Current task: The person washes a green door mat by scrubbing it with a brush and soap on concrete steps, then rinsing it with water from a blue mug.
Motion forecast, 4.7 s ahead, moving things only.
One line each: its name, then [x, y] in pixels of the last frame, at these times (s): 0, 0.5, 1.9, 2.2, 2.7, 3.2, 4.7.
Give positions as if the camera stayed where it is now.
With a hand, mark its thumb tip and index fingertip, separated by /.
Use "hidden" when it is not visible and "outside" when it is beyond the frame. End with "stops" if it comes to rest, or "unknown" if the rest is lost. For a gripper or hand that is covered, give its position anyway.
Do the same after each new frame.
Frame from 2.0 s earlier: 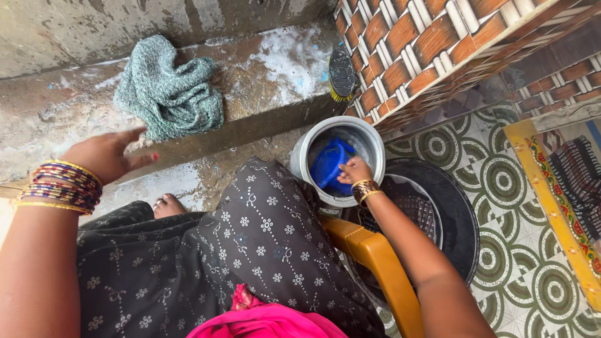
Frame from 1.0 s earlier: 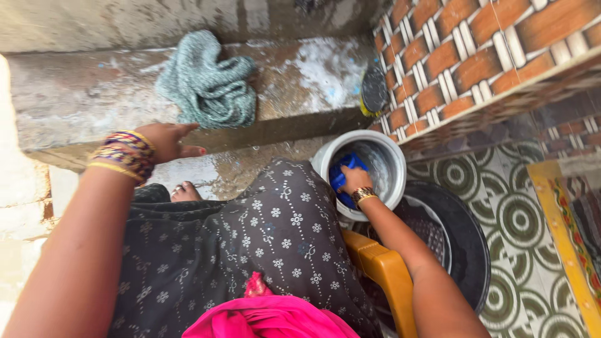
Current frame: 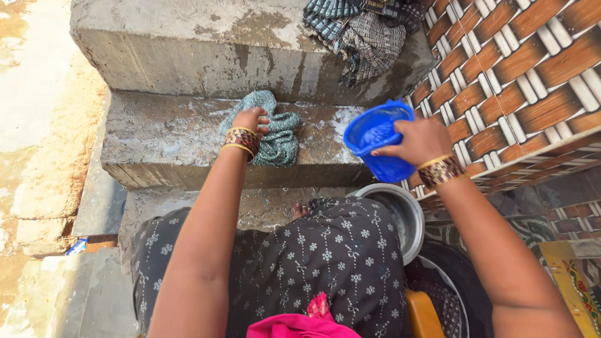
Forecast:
blue plastic mug: [380, 141] [332, 124] [213, 121] [236, 114] [203, 74] [201, 73] [259, 90]
green knitted door mat: [268, 130] [268, 130] [268, 130] [268, 130] [260, 124] [284, 115] [273, 112]
left hand: [261, 111]/[265, 115] [261, 127]/[266, 128] [253, 110]/[236, 94] [238, 104]/[227, 97] [179, 66]/[168, 63] [169, 63]/[161, 64] [282, 123]/[283, 114]
right hand: [375, 155]/[403, 138] [335, 143]/[354, 121] [269, 122]/[263, 120] [266, 121]/[255, 118] [261, 129]/[288, 113] [312, 92]/[325, 93] [280, 105]/[267, 98]

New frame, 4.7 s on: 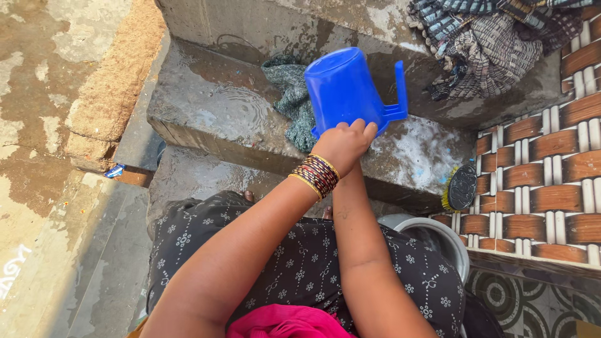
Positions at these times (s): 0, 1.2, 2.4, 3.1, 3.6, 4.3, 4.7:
blue plastic mug: [346, 94] [462, 185] [399, 248] [441, 269] [480, 140] [278, 49] [288, 50]
green knitted door mat: [295, 101] [295, 101] [295, 101] [295, 101] [295, 101] [338, 108] [359, 68]
left hand: [359, 142]/[364, 132] [352, 113]/[350, 95] [293, 69]/[292, 65] [336, 93]/[334, 89] [385, 105]/[384, 109] [253, 50]/[240, 55] [262, 47]/[251, 54]
right hand: [357, 106]/[345, 94] [504, 184]/[522, 184] [393, 263]/[402, 236] [436, 293]/[450, 294] [472, 198]/[508, 185] [316, 133]/[335, 112] [370, 76]/[389, 69]

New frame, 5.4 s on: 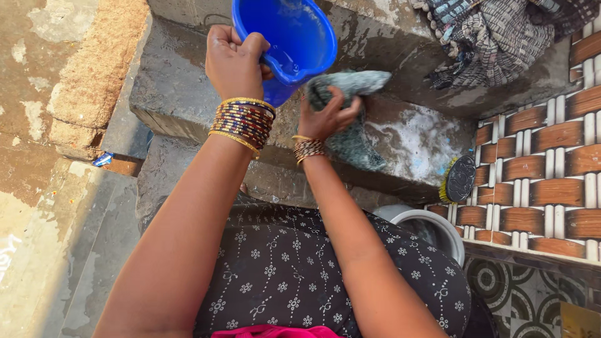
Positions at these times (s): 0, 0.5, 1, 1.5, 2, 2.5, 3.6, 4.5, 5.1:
blue plastic mug: [286, 45] [280, 57] [299, 74] [306, 97] [318, 81] [337, 45] [455, 141] stops
green knitted door mat: [347, 115] [328, 146] [328, 146] [328, 146] [328, 146] [328, 146] [328, 146] [329, 32] [323, 19]
left hand: [258, 36]/[243, 42] [294, 57]/[276, 45] [313, 81]/[292, 69] [358, 121]/[352, 107] [358, 103]/[358, 100] [374, 111]/[377, 105] [316, 121]/[276, 107] [296, 37]/[271, 22] [277, 17]/[277, 20]
right hand: [304, 88]/[332, 91] [352, 74]/[339, 71] [367, 75]/[362, 74] [339, 110]/[331, 105] [347, 101]/[331, 92] [359, 65]/[345, 56] [352, 96]/[376, 92] [369, 65]/[357, 64] [291, 143]/[299, 142]

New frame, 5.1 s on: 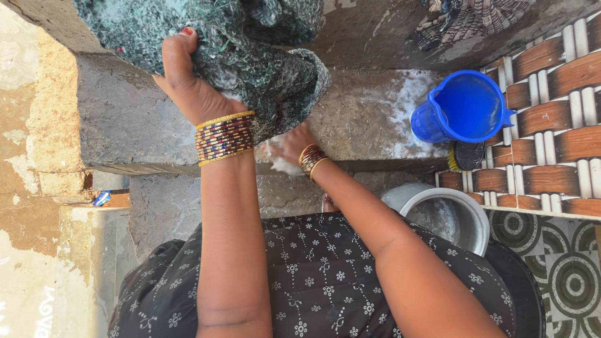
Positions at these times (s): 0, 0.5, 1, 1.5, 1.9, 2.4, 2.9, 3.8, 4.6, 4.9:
green knitted door mat: [230, 52] [228, 53] [249, 53] [284, 99] [278, 98] [279, 100] [300, 78] [301, 70] [278, 91] [281, 99]
left hand: [180, 38]/[184, 40] [189, 41]/[185, 41] [221, 52]/[205, 40] [220, 88]/[206, 88] [254, 72]/[252, 73] [255, 93]/[243, 98] [293, 73]/[274, 65] [281, 57]/[260, 66] [263, 99]/[259, 109] [270, 71]/[249, 83]
right hand: [271, 151]/[281, 143] [320, 97]/[326, 89] [234, 173]/[229, 156] [374, 92]/[375, 95] [278, 72]/[281, 63] [296, 95]/[299, 97] [314, 47]/[316, 41] [320, 46]/[326, 31] [302, 86]/[315, 83] [280, 75]/[282, 52]

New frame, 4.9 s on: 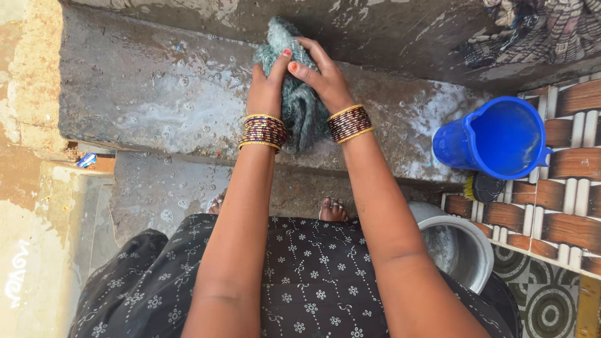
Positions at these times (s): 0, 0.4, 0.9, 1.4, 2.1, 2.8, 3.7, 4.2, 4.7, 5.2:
green knitted door mat: [296, 89] [304, 85] [331, 88] [307, 97] [309, 95] [307, 98] [297, 84] [295, 55] [307, 86] [302, 65]
left hand: [287, 55]/[260, 63] [303, 72]/[273, 68] [329, 36]/[322, 28] [295, 69]/[286, 69] [263, 55]/[259, 59] [296, 82]/[279, 90] [274, 73]/[271, 70] [348, 37]/[339, 51] [278, 53]/[250, 45] [316, 44]/[301, 58]
right hand: [300, 62]/[305, 34] [309, 69]/[312, 62] [359, 30]/[352, 24] [326, 63]/[336, 68] [355, 61]/[360, 67] [316, 61]/[338, 62] [331, 68]/[335, 73] [347, 16]/[360, 44] [354, 45]/[361, 57] [324, 37]/[342, 55]

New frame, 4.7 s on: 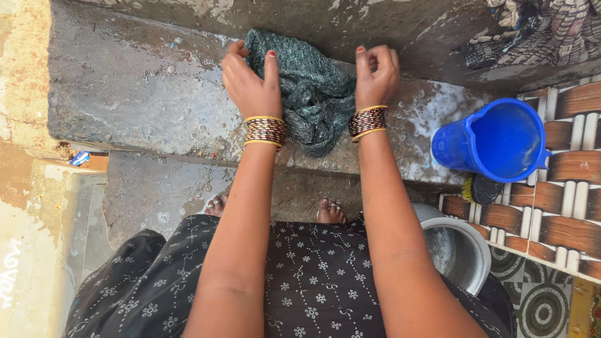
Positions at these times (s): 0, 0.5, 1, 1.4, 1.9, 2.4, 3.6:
green knitted door mat: [305, 91] [302, 70] [307, 80] [303, 96] [318, 69] [309, 85] [304, 98]
left hand: [278, 58]/[251, 50] [315, 50]/[300, 63] [297, 53]/[296, 72] [272, 66]/[251, 66] [298, 41]/[294, 42] [269, 48]/[274, 56] [342, 40]/[342, 27]
right hand: [352, 52]/[358, 64] [323, 44]/[340, 61] [319, 51]/[346, 70] [350, 58]/[351, 72] [341, 31]/[348, 50] [356, 54]/[357, 53] [352, 51]/[347, 31]

